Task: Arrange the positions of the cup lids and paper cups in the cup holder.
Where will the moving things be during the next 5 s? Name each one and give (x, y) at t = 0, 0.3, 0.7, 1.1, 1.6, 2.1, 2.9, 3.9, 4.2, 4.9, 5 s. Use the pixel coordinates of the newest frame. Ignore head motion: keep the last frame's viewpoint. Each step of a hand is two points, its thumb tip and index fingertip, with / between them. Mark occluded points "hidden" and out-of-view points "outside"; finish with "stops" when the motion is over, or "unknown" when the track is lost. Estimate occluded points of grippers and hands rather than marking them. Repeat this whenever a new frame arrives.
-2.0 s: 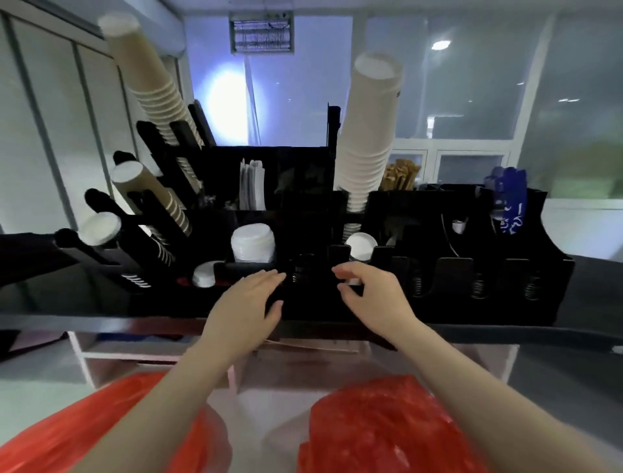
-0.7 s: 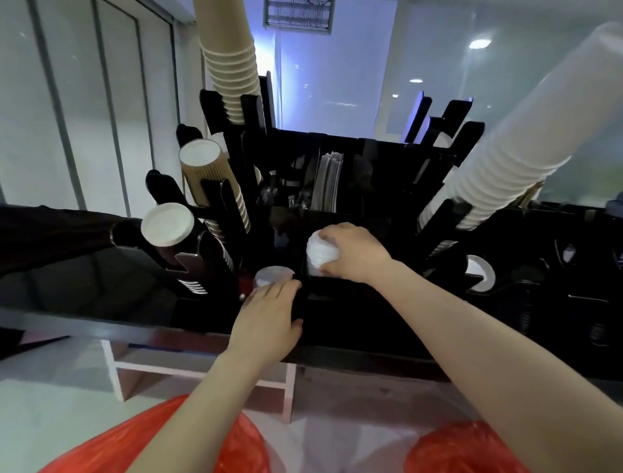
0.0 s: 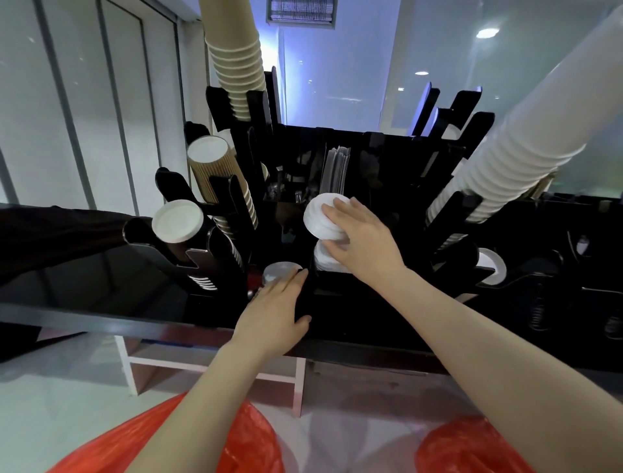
small stack of white cup lids: (327, 216) (286, 237) (268, 252) (272, 269) (269, 269) (271, 274) (271, 279) (271, 279) hidden hidden hidden
small stack of white cup lids: (328, 257) (328, 257) (328, 257) (328, 257) (328, 257) (328, 257) (329, 253) (271, 248) (276, 263) stops
left hand: (310, 313)/(304, 262) (278, 340)/(268, 288) (259, 350)/(255, 300) (260, 352)/(254, 299) stops
right hand: (326, 242)/(326, 208) (290, 262)/(285, 225) (274, 266)/(268, 241) (266, 289)/(270, 268) (287, 281)/(277, 257) (288, 284)/(274, 262) (327, 261)/(334, 240) (277, 258)/(273, 242) (281, 275)/(280, 259) (331, 257)/(335, 242) (331, 258)/(351, 238)

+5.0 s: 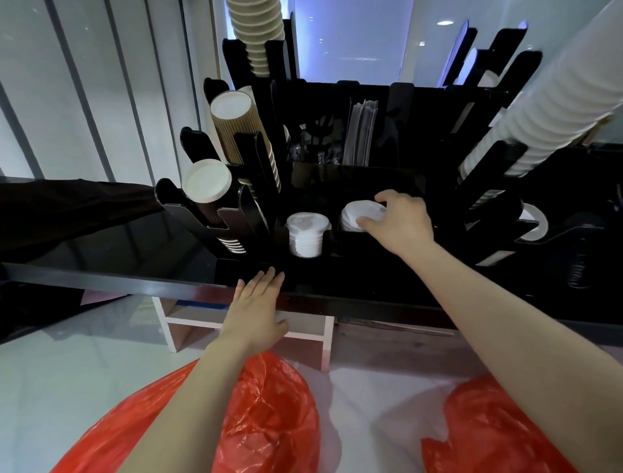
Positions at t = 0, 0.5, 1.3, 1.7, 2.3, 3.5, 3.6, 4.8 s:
small stack of white cup lids: (361, 215) (357, 212) (331, 192) (302, 204) (303, 202) (308, 219) stops
left hand: (286, 314)/(282, 264) (288, 314)/(280, 264) (289, 315)/(281, 264) (289, 315)/(281, 263) (289, 316)/(282, 263) (287, 316)/(281, 263) (288, 316)/(282, 263) (322, 274)/(324, 219)
right hand: (359, 218)/(378, 199) (346, 227)/(372, 201) (324, 210)/(342, 165) (298, 220)/(305, 181) (291, 214)/(306, 185) (363, 216)/(351, 212) (363, 225)/(349, 224) (383, 217)/(362, 191)

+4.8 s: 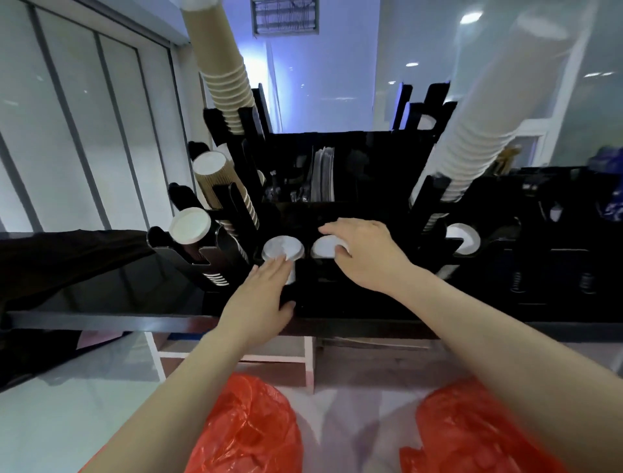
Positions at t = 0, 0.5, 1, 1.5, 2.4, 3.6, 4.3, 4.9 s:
stack of white paper cups: (518, 76) (518, 76) (518, 76) (511, 81) outside (484, 188) (467, 223) (463, 226)
left hand: (292, 296)/(291, 249) (392, 203)/(393, 149) (491, 163)/(438, 109) (511, 157)/(461, 121) (499, 158)/(453, 130) (493, 238)/(447, 190) (491, 225)/(474, 192) (481, 214)/(471, 183)
right hand: (338, 244)/(319, 224) (477, 185)/(473, 178) (513, 135)/(540, 73) (487, 132)/(497, 90) (541, 48)/outside (470, 226)/(480, 187) (504, 212)/(492, 201) (541, 248)/(531, 245)

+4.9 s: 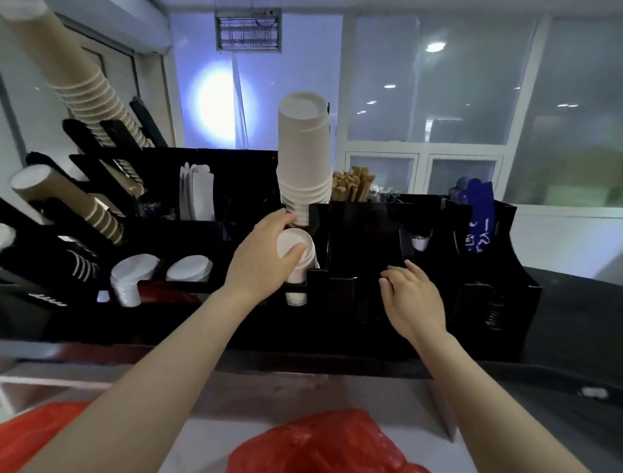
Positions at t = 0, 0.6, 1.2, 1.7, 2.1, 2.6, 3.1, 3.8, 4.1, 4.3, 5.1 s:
stack of white paper cups: (304, 144) (304, 144) (307, 144) (302, 146) (304, 136) (315, 65) (357, 67) (324, 107) (311, 121) (306, 127) (297, 147)
left hand: (301, 243)/(297, 210) (323, 183)/(278, 143) (325, 185)/(301, 152) (307, 215)/(287, 169) (307, 217)/(293, 180) (303, 218)/(293, 183) (255, 191)/(261, 155) (274, 146)/(264, 131) (284, 152)/(274, 132) (286, 156)/(282, 133) (290, 160)/(279, 134)
right hand: (383, 279)/(383, 274) (380, 271)/(382, 255) (305, 190)/(315, 148) (290, 183)/(305, 148) (293, 167)/(302, 138) (294, 106)/(304, 75) (333, 96)/(369, 55) (307, 124)/(333, 102) (293, 143)/(319, 114) (287, 154)/(308, 127) (295, 170)/(297, 164)

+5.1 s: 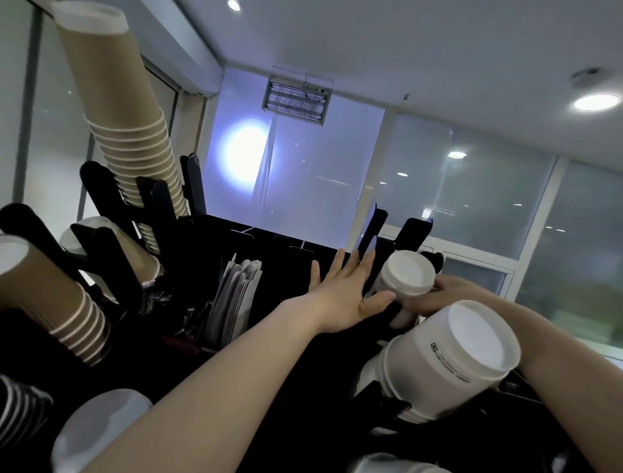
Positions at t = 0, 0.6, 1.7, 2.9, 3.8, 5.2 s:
stack of white paper cups: (404, 279) (412, 297) (417, 295) stops
stack of white paper cups: (450, 359) (450, 359) (445, 341) (445, 334) (446, 339) (514, 313)
left hand: (390, 294)/(371, 247) (387, 293)/(378, 252) (407, 385)/(370, 328) (409, 380)/(368, 339) (407, 386)/(400, 387) (446, 408)/(437, 309)
right hand: (399, 315)/(394, 298) (413, 288)/(411, 272) (412, 405)/(421, 360) (413, 401)/(439, 343) (406, 403)/(429, 342) (464, 354)/(524, 313)

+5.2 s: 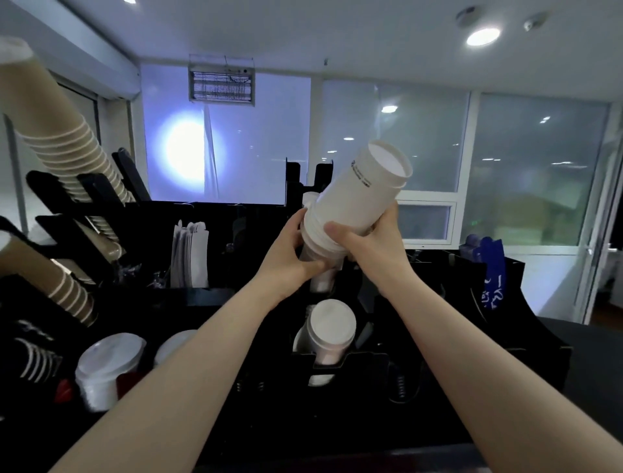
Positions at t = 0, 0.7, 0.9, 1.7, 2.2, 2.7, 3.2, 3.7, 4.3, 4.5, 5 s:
stack of white paper cups: (356, 197) (359, 140) (370, 123) (321, 147) (307, 175) (310, 184) stops
left hand: (330, 267)/(318, 211) (335, 201)/(306, 127) (325, 195)/(283, 120) (299, 200)/(297, 166) (290, 197)/(298, 177) (289, 202)/(297, 177) (279, 211)/(286, 169) (260, 357)/(258, 285) outside outside outside
right hand: (325, 226)/(365, 196) (383, 126)/(412, 53) (388, 120)/(418, 47) (321, 144)/(327, 104) (303, 181)/(304, 154) (302, 189)/(307, 178) (322, 209)/(316, 187) (306, 357)/(299, 324) outside outside outside

